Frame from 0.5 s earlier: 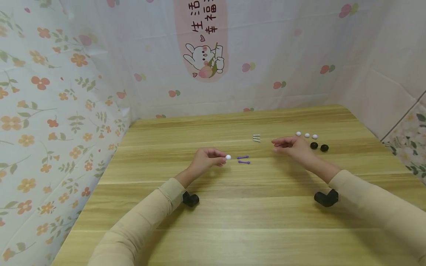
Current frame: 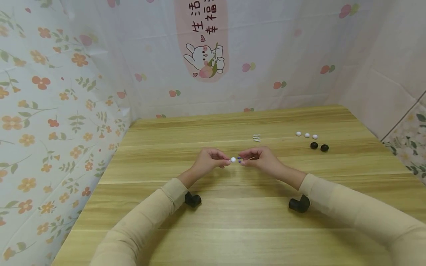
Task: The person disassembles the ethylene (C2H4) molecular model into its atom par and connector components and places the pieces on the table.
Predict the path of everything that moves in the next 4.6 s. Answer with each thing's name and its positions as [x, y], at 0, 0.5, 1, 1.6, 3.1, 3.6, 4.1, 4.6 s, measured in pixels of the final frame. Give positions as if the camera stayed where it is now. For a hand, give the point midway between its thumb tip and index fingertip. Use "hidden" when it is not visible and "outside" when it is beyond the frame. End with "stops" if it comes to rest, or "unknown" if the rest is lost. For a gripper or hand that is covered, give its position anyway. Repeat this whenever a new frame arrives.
white atom ball: [233, 160] [236, 160] [238, 159] [239, 159] [325, 128] [327, 134] [324, 138] [323, 138]
short white connector stick: hidden [232, 160] [232, 160] [234, 159] [236, 142] [246, 143] [253, 144] [254, 144]
left hand: [232, 162] [234, 163] [234, 162] [235, 161] [237, 144] [248, 145] [254, 145] [255, 145]
right hand: [243, 159] [237, 161] [238, 160] [240, 160] [327, 127] [328, 133] [326, 137] [324, 137]

